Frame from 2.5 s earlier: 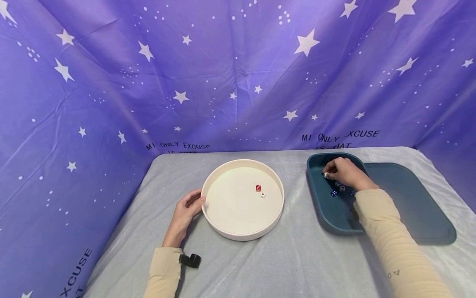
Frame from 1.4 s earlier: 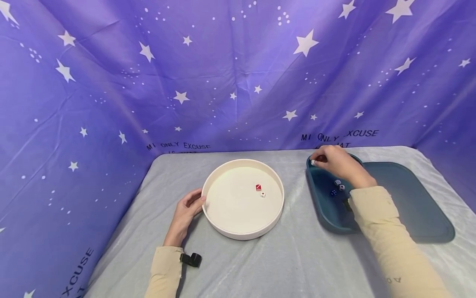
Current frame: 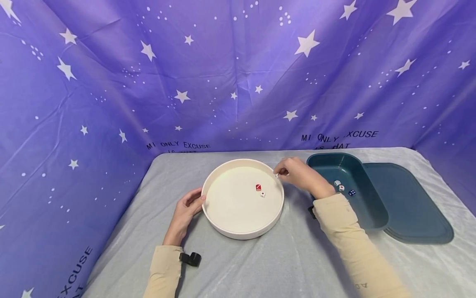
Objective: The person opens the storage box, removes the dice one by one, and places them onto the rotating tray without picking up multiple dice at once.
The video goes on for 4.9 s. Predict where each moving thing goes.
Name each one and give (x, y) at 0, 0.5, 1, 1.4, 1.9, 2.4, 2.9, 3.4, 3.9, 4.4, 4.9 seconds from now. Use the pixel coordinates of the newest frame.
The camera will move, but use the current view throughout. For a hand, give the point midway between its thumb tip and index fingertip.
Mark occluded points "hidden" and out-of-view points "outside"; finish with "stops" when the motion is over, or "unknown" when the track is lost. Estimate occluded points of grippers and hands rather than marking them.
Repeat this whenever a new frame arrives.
small white die: (277, 175) (267, 183) (264, 186) (265, 186) (268, 188) stops
right hand: (280, 176) (271, 183) (268, 186) (269, 186) (276, 182) (290, 177) (305, 175) (318, 178) (326, 181) (333, 189) (335, 195)

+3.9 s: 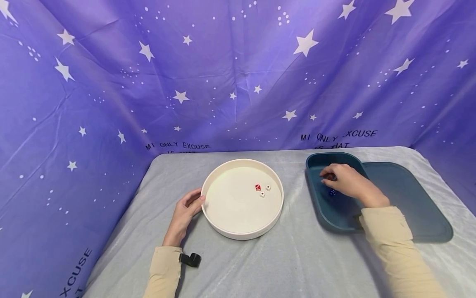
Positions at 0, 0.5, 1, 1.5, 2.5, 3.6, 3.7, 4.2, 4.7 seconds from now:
blue die: (332, 193) (332, 193) (331, 193) (331, 190) (312, 180) (280, 182) (277, 183) (271, 188) (268, 195)
right hand: (325, 181) (332, 189) (335, 194) (335, 191) (315, 180) (282, 185) (280, 186) (273, 190) (273, 190)

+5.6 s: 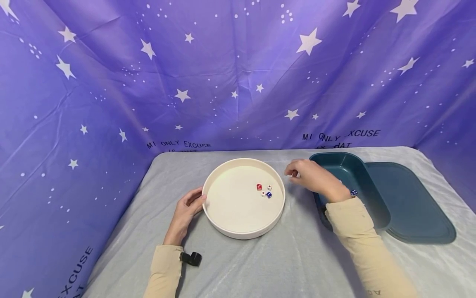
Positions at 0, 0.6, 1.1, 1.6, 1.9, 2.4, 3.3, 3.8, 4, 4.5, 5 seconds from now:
right hand: (292, 178) (311, 176) (324, 178) (332, 180) (335, 181) (338, 183) (338, 181) (330, 178) (326, 177) (310, 176) (295, 176)

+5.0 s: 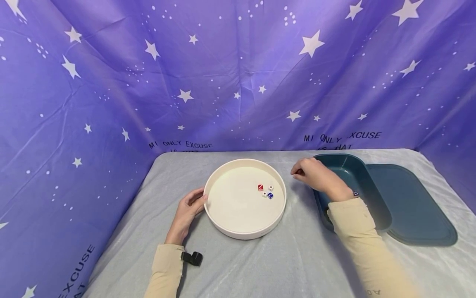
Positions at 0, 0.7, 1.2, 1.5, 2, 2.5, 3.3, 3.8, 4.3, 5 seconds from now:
pale white die: hidden (273, 183) (266, 187) stops
right hand: (297, 177) (278, 183) (270, 187) (270, 186) (279, 182) (298, 178) (326, 180) (339, 183) (343, 188) (343, 187)

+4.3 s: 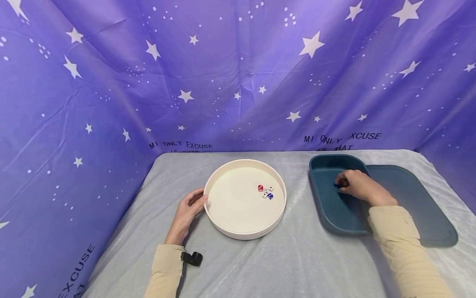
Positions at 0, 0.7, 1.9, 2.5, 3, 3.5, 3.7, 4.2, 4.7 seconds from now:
right hand: (343, 188) (343, 188) (312, 173) (291, 173) (281, 181) (273, 189) (273, 192) (272, 191) (275, 187)

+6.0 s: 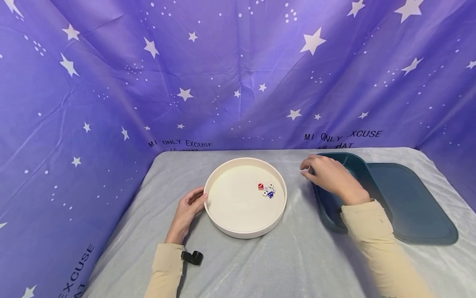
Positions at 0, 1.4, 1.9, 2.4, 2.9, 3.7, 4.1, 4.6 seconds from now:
blue die: hidden hidden hidden hidden (353, 192) (343, 183) hidden hidden
right hand: (306, 173) (340, 182) (346, 187) (353, 191) (355, 193) (345, 183) (333, 177) (311, 176)

